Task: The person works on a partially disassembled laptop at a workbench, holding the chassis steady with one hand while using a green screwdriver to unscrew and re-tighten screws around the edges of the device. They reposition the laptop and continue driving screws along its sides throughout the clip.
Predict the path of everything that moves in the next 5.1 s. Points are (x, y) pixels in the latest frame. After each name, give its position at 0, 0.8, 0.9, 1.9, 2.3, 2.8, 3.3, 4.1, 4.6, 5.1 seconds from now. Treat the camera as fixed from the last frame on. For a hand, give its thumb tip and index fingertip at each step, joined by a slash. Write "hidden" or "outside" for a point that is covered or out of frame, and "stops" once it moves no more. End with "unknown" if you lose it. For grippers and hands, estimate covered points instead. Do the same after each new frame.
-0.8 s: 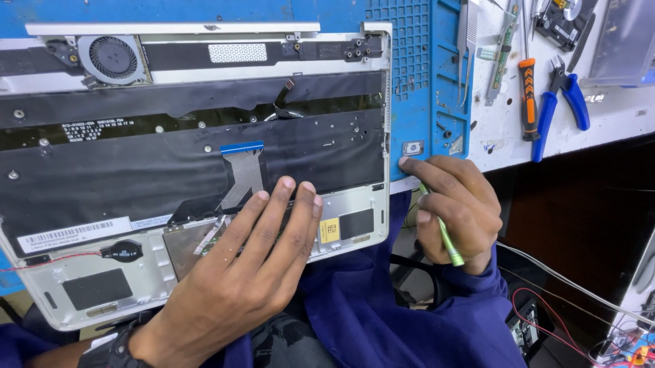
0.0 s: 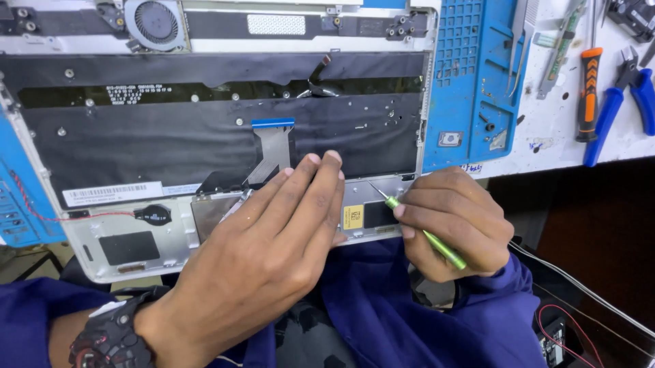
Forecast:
green precision screwdriver: (422, 230) (406, 222) (407, 222) (388, 215) (427, 216) (403, 224) (400, 218) (505, 193) (498, 189) (499, 193)
left hand: (337, 229)/(340, 174) (337, 160)/(327, 186) (337, 164)/(325, 194) (333, 163)/(322, 212) (328, 164)/(319, 213) (330, 167)/(321, 210) (330, 198)/(342, 167) (323, 202)/(333, 169) (320, 193)/(332, 163) (317, 191)/(329, 167)
right hand: (406, 219)/(401, 210) (398, 213)/(386, 206) (398, 213)/(387, 206) (381, 226)/(383, 214) (412, 204)/(404, 199) (397, 209)/(385, 206) (391, 217)/(386, 203) (492, 202)/(490, 176) (477, 177)/(471, 168) (478, 183)/(472, 170)

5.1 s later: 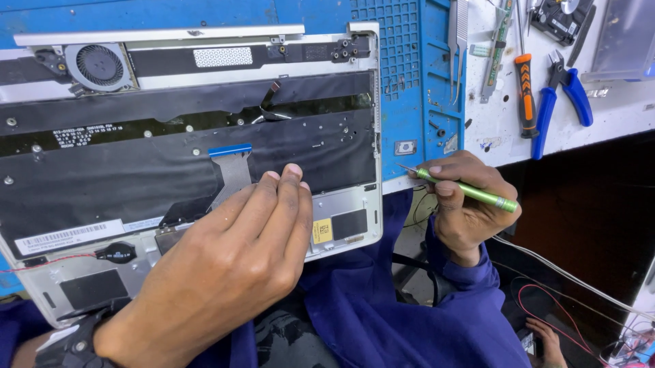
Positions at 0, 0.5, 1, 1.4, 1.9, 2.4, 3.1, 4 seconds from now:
green precision screwdriver: (462, 189) (397, 187) (387, 190) (390, 188) (389, 191) (387, 194) (387, 191) (426, 202)
left hand: (289, 206)/(299, 182) (316, 211)/(306, 183) (304, 199)/(310, 186) (301, 199)/(305, 197) (303, 197)/(303, 197) (307, 196)/(301, 196) (288, 196)/(301, 203) (329, 271)/(314, 225)
right hand: (441, 182)/(435, 170) (393, 197)/(369, 176) (388, 201)/(364, 178) (390, 198)/(366, 175) (382, 204)/(360, 179) (378, 203)/(357, 180) (373, 199)/(376, 179) (399, 210)/(412, 192)

